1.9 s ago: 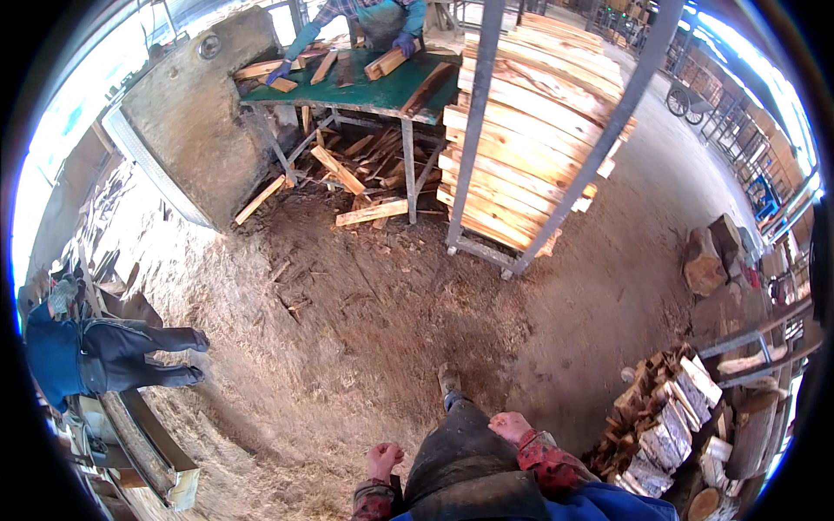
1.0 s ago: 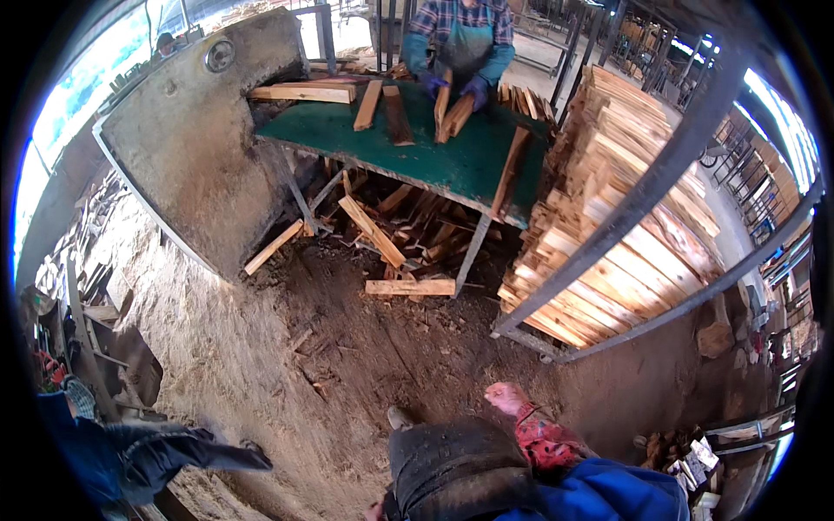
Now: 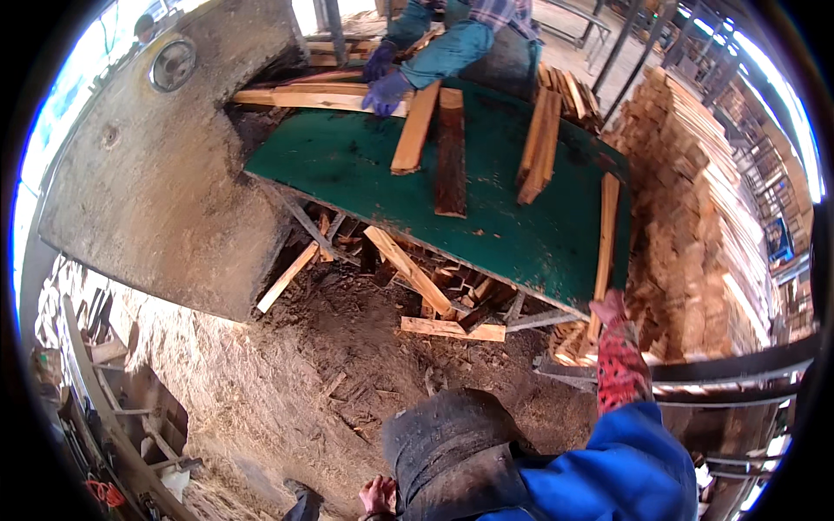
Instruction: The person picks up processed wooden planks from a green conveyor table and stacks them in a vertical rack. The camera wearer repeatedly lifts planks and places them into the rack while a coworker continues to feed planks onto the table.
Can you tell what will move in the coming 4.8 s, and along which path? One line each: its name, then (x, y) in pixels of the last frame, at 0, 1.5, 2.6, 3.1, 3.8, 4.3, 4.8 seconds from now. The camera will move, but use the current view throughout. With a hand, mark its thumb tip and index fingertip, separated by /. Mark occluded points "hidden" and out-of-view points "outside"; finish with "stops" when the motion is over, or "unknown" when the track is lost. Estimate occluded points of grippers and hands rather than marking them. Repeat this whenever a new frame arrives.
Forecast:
long curved bark-edged slab: (605, 254) (256, 208) (271, 140) stops
reddish tapered wood offcut: hidden (331, 76) (331, 76) (344, 87) (316, 86) (331, 88) (308, 102)
left hand: (378, 477)/(381, 478) (269, 230)/(273, 230) (289, 151)/(294, 161) (292, 160)/(294, 168) (293, 163)/(295, 167) (290, 158)/(293, 165) (287, 154)/(291, 164)
right hand: (589, 307)/(604, 300) (321, 295)/(326, 251) (332, 92)/(335, 80) (356, 91)/(353, 79) (316, 95)/(315, 84) (322, 92)/(325, 87) (320, 117)/(325, 107)

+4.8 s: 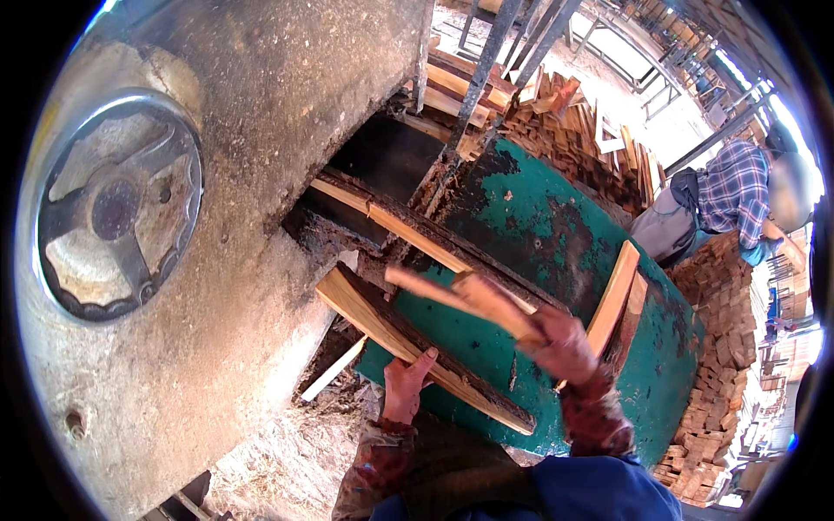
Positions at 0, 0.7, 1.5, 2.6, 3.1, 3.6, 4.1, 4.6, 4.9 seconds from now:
long curved bark-edged slab: (417, 352) (411, 378) (407, 375) (426, 394) stops
reddish tapered wood offcut: (508, 313) (483, 360) (440, 382) (440, 401) stops
wide dark bark slab with pale tip: (625, 326) (625, 326) (625, 326) (625, 326) (631, 355) (624, 408) (597, 427) (585, 417) (541, 411)
left hand: (433, 351)/(427, 349) (435, 380)/(427, 371) (429, 378)/(424, 374) (414, 370)/(407, 368) (412, 366)/(404, 365) (407, 363)/(396, 364) (409, 365)/(401, 362) (409, 365)/(399, 369) (415, 370)/(408, 370)
right hand: (522, 345)/(528, 322) (483, 364)/(489, 353) (446, 343)/(445, 330) (602, 362)/(612, 354) (615, 385)/(629, 385) (614, 417)/(613, 423) (586, 444)/(611, 432) (576, 462)/(602, 434) (554, 467)/(573, 429)

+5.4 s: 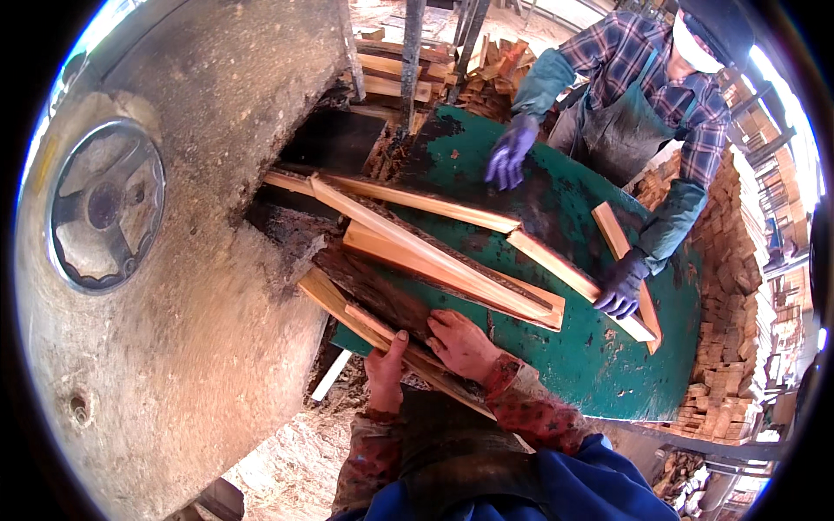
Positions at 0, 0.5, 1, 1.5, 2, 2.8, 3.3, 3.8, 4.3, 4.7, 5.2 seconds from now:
wide dark bark slab with pale tip: (410, 313) (410, 314) (399, 308) (411, 313) (399, 309) (421, 317) (426, 318) (427, 327) (457, 350) (457, 357) (449, 352)
short ragged bark slab: hidden hidden hidden hidden (301, 184) (301, 184) (339, 179) (390, 316) (419, 316) stops
wide plank with partial bark: hidden hidden hidden hidden (301, 223) (301, 223) (301, 223) (301, 223) (393, 245) (460, 172) (460, 172)
thin reddish bark strip: hidden hidden hidden (576, 291) (576, 291) (576, 291) (576, 291) (576, 291) (576, 291) (576, 291) (609, 319)
left hand: (402, 333)/(400, 335) (403, 333)/(400, 336) (406, 334)/(401, 335) (402, 333)/(400, 338) (404, 335)/(397, 334) (416, 335)/(405, 333) (413, 336)/(405, 336) (406, 339)/(398, 341) (392, 335)/(389, 335) stops
right hand: (430, 347)/(430, 318) (431, 356)/(430, 328) (411, 344)/(409, 323) (425, 344)/(424, 321) (406, 341)/(403, 321) (344, 193)/(341, 159) (409, 206)/(414, 197) (454, 354)/(451, 327) (464, 301)/(454, 260) (581, 316)/(598, 296) (598, 381)/(611, 376)

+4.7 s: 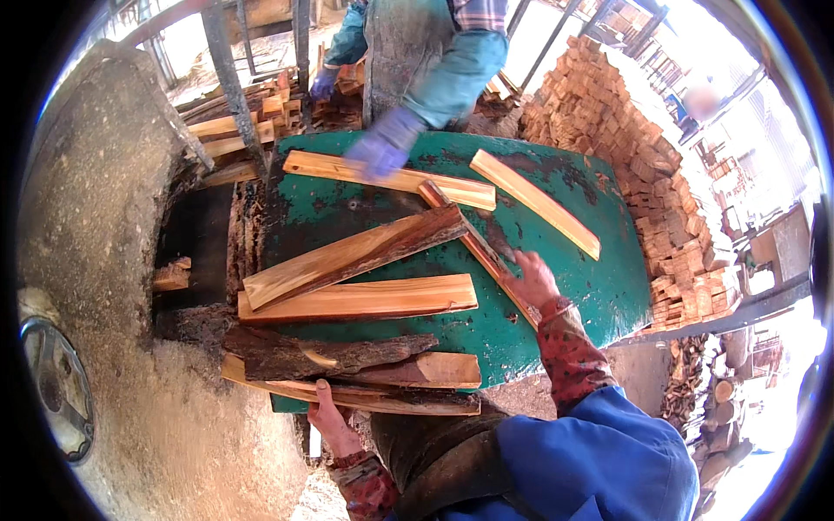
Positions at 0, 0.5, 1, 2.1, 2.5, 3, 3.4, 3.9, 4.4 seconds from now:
wide dark bark slab with pale tip: (397, 370) (388, 369) (385, 368) (377, 383) (379, 380) (390, 377) stops
short ragged bark slab: (339, 356) (339, 355) (327, 358) (320, 387) (321, 382) stops
thin reddish bark strip: (485, 255) (534, 267) (438, 335) (315, 358) (320, 351) (327, 351) stops
long rough bark slab: hidden hidden hidden hidden hidden (227, 254) (237, 254) (245, 263) (257, 270)
left hand: (316, 381)/(320, 381) (319, 378)/(324, 382) (326, 376)/(326, 378) (339, 390)/(341, 385) (341, 391)/(342, 387) stops
right hand: (502, 278)/(512, 252) (552, 328)/(563, 318) (513, 378)/(515, 354) (389, 362)/(372, 344) (369, 344)/(359, 326) (256, 242)/(264, 225) (268, 252)/(275, 237) (304, 264)/(310, 241) (333, 268)/(341, 261)

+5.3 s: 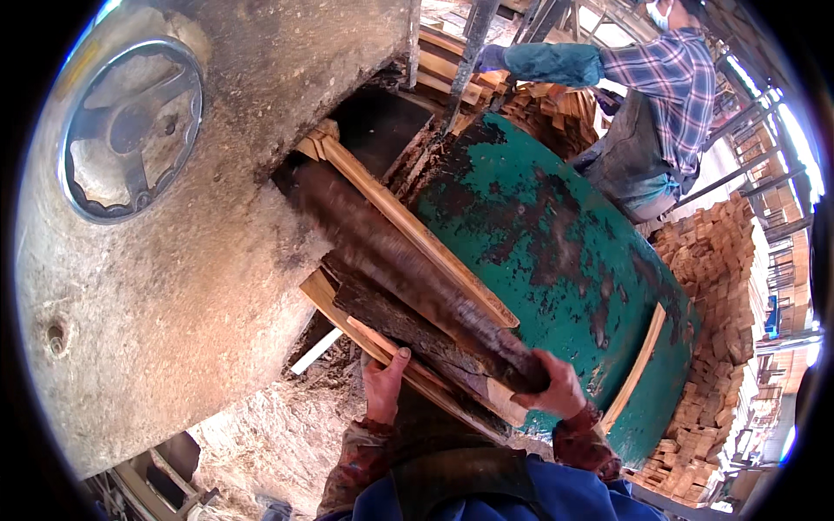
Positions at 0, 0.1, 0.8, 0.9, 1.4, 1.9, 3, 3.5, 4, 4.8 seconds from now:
short ragged bark slab: (401, 326) (403, 329) (406, 342) (406, 343) (409, 341) (406, 341) hidden (417, 341) (415, 339) (413, 335)
long rough bark slab: (417, 280) (417, 290) (419, 318) (418, 316) (416, 314) (410, 314) (385, 275) (400, 296) (348, 251) (414, 310)
pale plank with jagged end: hidden hidden (310, 149) (310, 149) (310, 149) (310, 149) (354, 183) (375, 229) (424, 338) (425, 379)
left hand: (405, 350)/(400, 346) (405, 350)/(400, 348) (405, 348)/(400, 345) (406, 349)/(400, 345) (409, 349)/(402, 348) (409, 350)/(403, 351) (421, 350)/(416, 350) (415, 351)/(409, 351) (396, 350)/(406, 354) (415, 350)/(406, 345)
right hand: (521, 394)/(536, 348) (512, 405)/(527, 359) (501, 377)/(507, 353) (495, 374)/(501, 348) (500, 363)/(498, 337) (511, 355)/(506, 333) (352, 181)/(360, 166) (444, 269)/(448, 259) (513, 393)/(513, 386) (520, 407)/(525, 393)

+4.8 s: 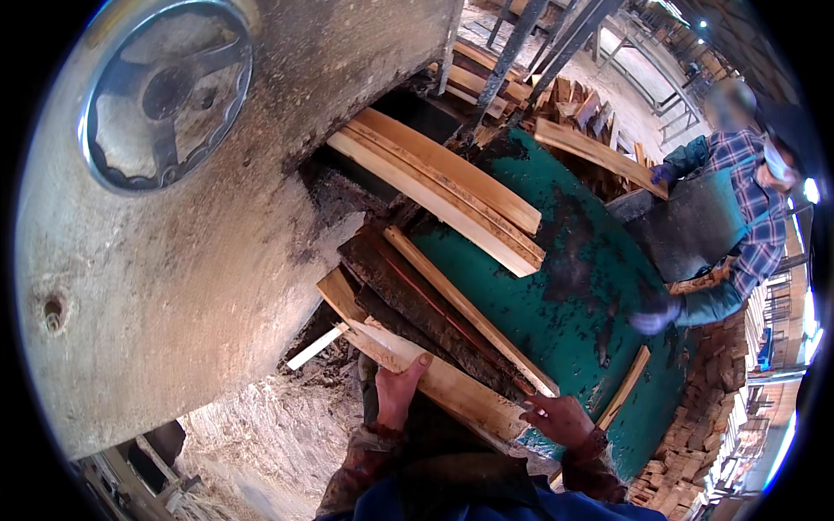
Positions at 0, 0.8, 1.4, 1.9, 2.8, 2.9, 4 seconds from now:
short ragged bark slab: (424, 341) (425, 343) (415, 346) (403, 347) hidden hidden hidden
long reddish bark-backed slab: (453, 167) (449, 166) (502, 192) (530, 204) (423, 338) (424, 337) (440, 330)
narrow light wooden strip: (616, 400) (616, 400) (616, 400) (616, 400) (616, 400) (616, 400) (602, 293)
left hand: (426, 356)/(416, 350) (427, 358)/(412, 348) (419, 363)/(402, 353) (416, 364)/(399, 354) (398, 352)/(390, 353) (397, 351)/(389, 351) (414, 358)/(397, 354)
right hand: (524, 418)/(530, 405) (497, 209)/(511, 185) (543, 220)/(536, 197) (578, 266)/(577, 241) (527, 397)/(545, 381) (546, 401)/(563, 388) (581, 416)/(598, 390)

